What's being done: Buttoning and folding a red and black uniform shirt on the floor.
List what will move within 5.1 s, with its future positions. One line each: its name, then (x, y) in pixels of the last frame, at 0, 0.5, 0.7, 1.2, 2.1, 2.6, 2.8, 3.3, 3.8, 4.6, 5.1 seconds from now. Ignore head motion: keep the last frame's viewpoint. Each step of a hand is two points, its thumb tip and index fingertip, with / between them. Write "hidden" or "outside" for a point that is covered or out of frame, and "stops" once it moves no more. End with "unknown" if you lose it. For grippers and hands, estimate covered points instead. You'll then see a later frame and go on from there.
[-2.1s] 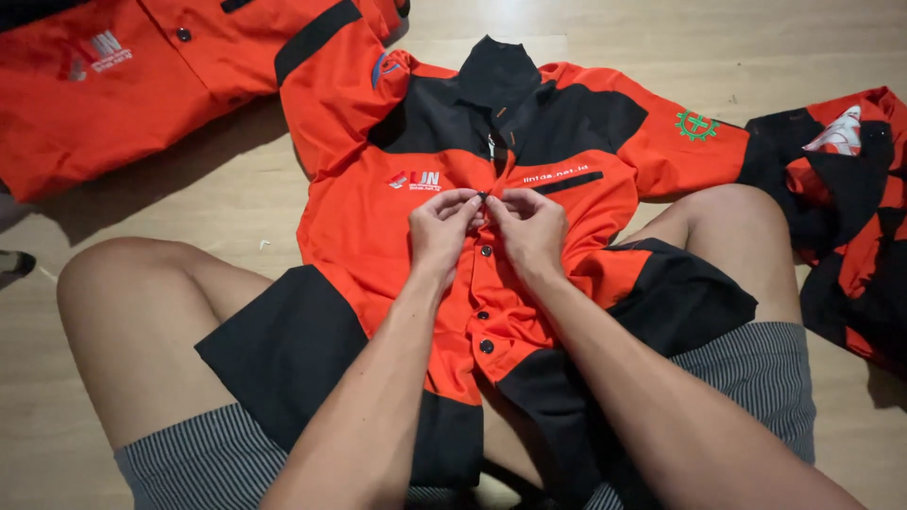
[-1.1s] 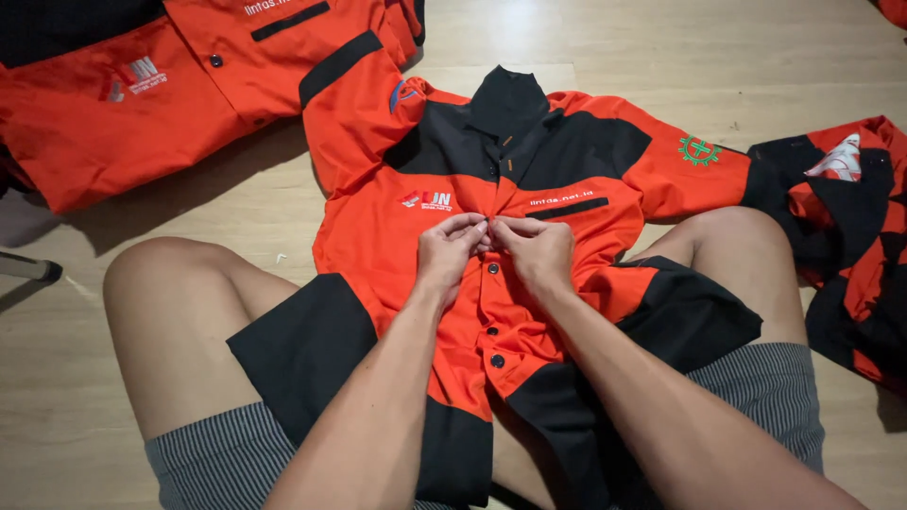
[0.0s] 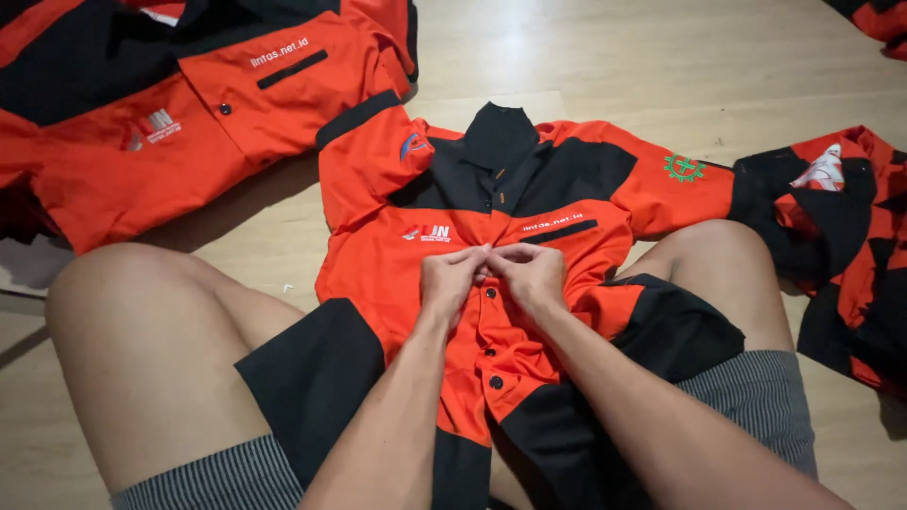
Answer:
left hand: (489, 253)/(486, 246) (476, 253)/(477, 248) (478, 254)/(477, 246) (476, 262)/(476, 252) (472, 254)/(477, 245) (477, 251)/(474, 247) (476, 250)/(472, 253) (430, 271)/(432, 273) (464, 252)/(457, 247) (479, 253)/(476, 245) (470, 235)/(473, 232)
right hand: (485, 254)/(492, 251) (486, 260)/(487, 255) (489, 257)/(490, 251) (489, 261)/(489, 255) (489, 257)/(485, 251) (485, 257)/(484, 244) (496, 268)/(496, 245) (508, 250)/(528, 250) (506, 251)/(511, 248) (490, 244)/(487, 237) (489, 242)/(490, 233)

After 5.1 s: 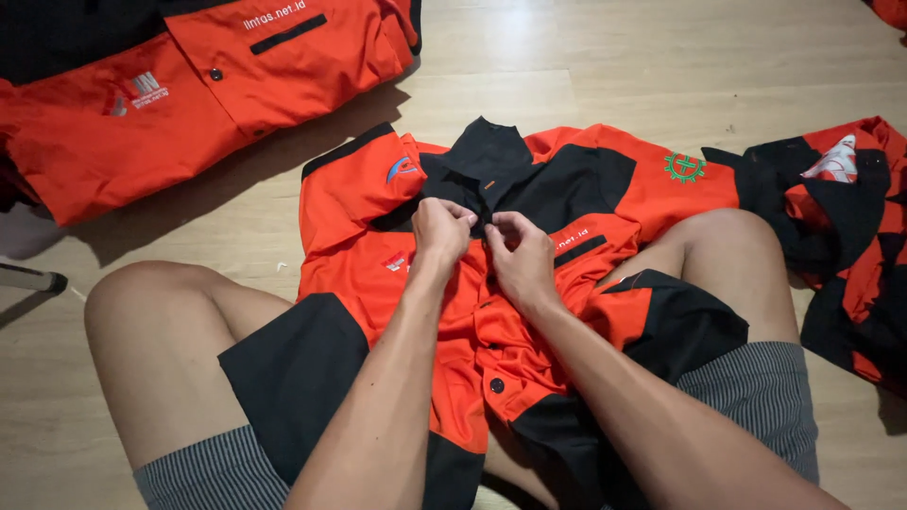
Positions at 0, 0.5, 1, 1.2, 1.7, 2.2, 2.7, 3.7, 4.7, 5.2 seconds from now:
right hand: (488, 230)/(490, 221) (489, 233)/(489, 223) (486, 238)/(483, 226) (487, 238)/(486, 225) (490, 237)/(490, 223) (486, 237)/(482, 227) stops

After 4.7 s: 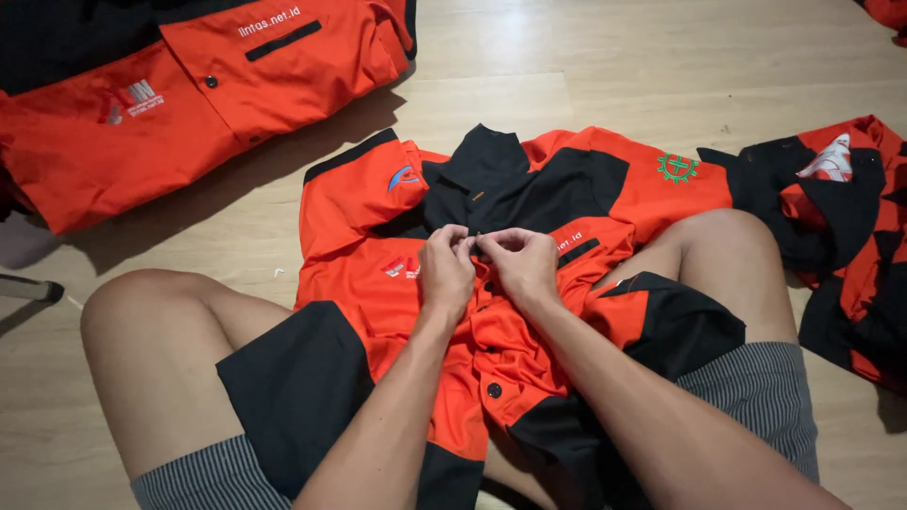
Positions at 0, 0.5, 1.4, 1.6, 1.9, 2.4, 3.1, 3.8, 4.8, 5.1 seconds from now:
left hand: (470, 242)/(469, 236) (464, 239)/(471, 233) (440, 237)/(447, 228) (462, 243)/(460, 227) (463, 243)/(504, 219) (478, 231)/(479, 175) (440, 215)/(439, 226) (421, 203)/(425, 190) (422, 191)/(432, 198) (420, 196)/(418, 182)
right hand: (482, 246)/(483, 243) (485, 243)/(483, 236) (484, 216)/(485, 188) (469, 236)/(484, 187) (501, 223)/(507, 201) (522, 205)/(539, 221) (535, 255)/(553, 199) (541, 198)/(546, 183) (543, 190)/(538, 195) (533, 185)/(560, 182)

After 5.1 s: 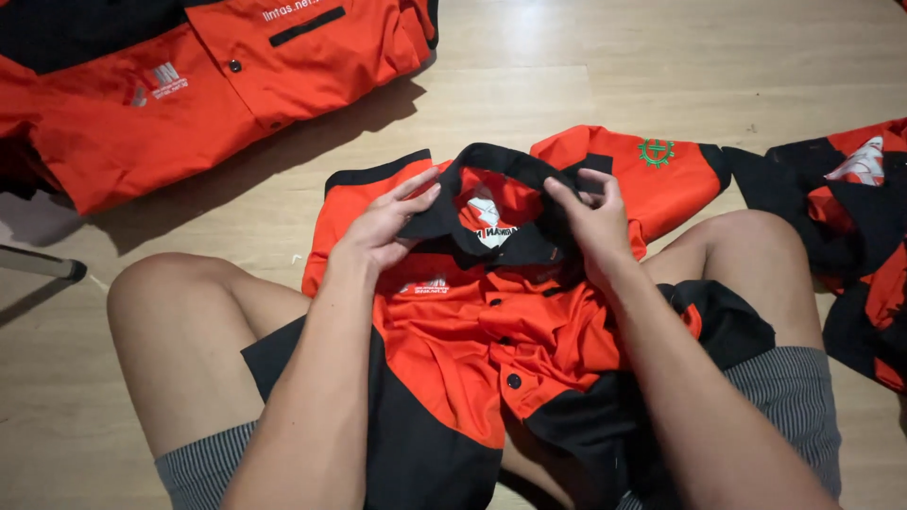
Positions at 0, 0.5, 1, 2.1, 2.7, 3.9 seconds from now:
red and black uniform shirt: (496, 300) (497, 297) (495, 300) (490, 278) (491, 285) (489, 146)
left hand: (435, 188)/(432, 173) (483, 174)/(448, 192) (424, 185)/(425, 161) (434, 187)/(433, 172) (327, 250)/(302, 242) (260, 96)/(261, 97)
right hand: (551, 178)/(578, 176) (544, 188)/(557, 186) (569, 173)/(569, 175) (555, 167)/(566, 143) (586, 204)/(621, 180) (669, 66)/(693, 102)

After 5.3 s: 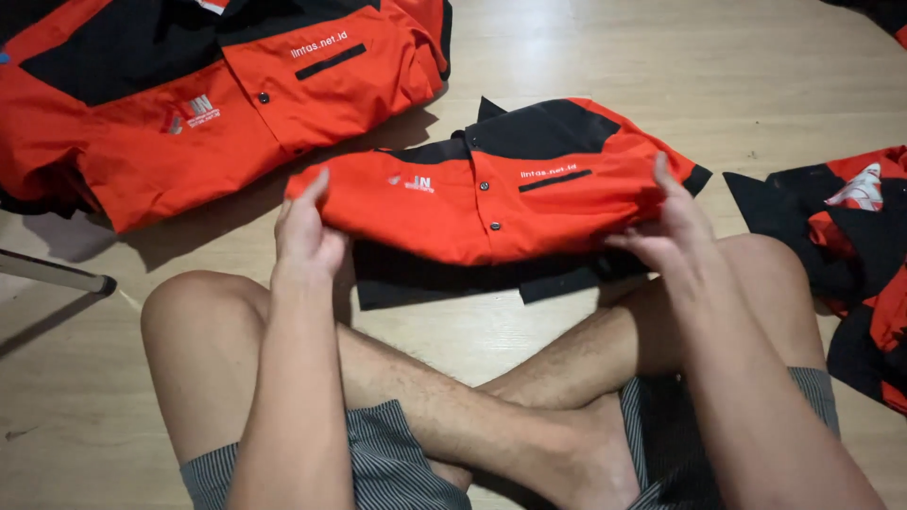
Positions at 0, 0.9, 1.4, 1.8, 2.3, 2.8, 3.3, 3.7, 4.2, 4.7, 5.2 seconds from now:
red and black uniform shirt: (493, 198) (501, 222) (505, 225) (503, 220) (492, 208) (492, 213) (493, 208) (491, 216) (450, 195) outside (67, 37)
left hand: (322, 168)/(301, 186) (364, 233)/(329, 244) (349, 170)/(315, 195) (301, 164)/(291, 194) (337, 199)/(322, 226) (268, 158)/(281, 165) (339, 200)/(315, 217) (358, 198)/(350, 229) (302, 170)/(312, 157) outside (239, 221)/(205, 236)
right hand: (662, 149)/(652, 195) (647, 208)/(680, 220) (688, 147)/(691, 160) (707, 138)/(693, 140) (700, 163)/(696, 201) (718, 138)/(722, 125) (680, 190)/(733, 188) (621, 183)/(661, 208) (630, 144)/(632, 126) outside (402, 104)/(426, 92)

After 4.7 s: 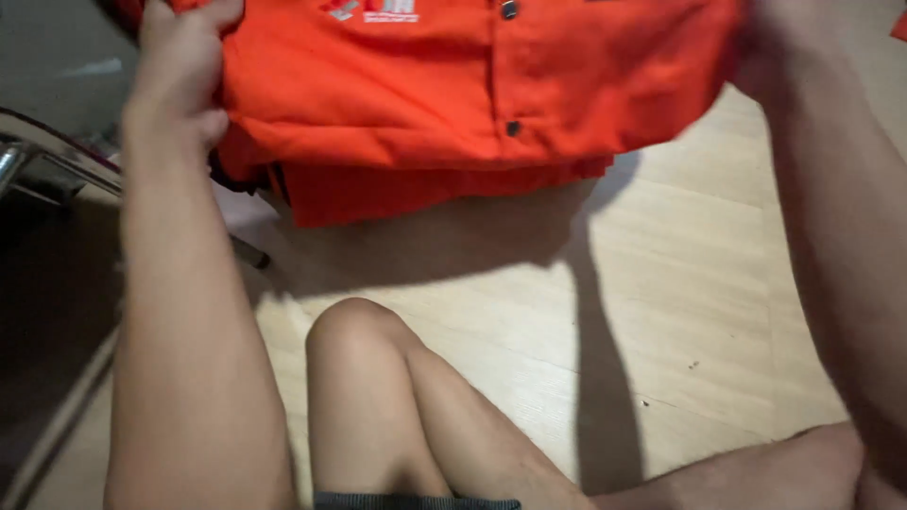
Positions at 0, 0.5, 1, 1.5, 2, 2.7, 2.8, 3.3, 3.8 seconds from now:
red and black uniform shirt: (482, 71) (523, 147) stops
red and black uniform shirt: hidden hidden hidden outside outside outside outside (838, 377) (842, 384)
left hand: (259, 43)/(255, 21) (421, 223)/(386, 223) (617, 307)/(587, 239) (863, 363)/(823, 306) outside outside outside (692, 220)/(688, 225) (740, 335)/(702, 328)
right hand: outside/(670, 2) (605, 158)/(633, 152) (652, 275)/(672, 237) outside outside outside outside (890, 378)/(874, 358) (817, 394)/(806, 379)

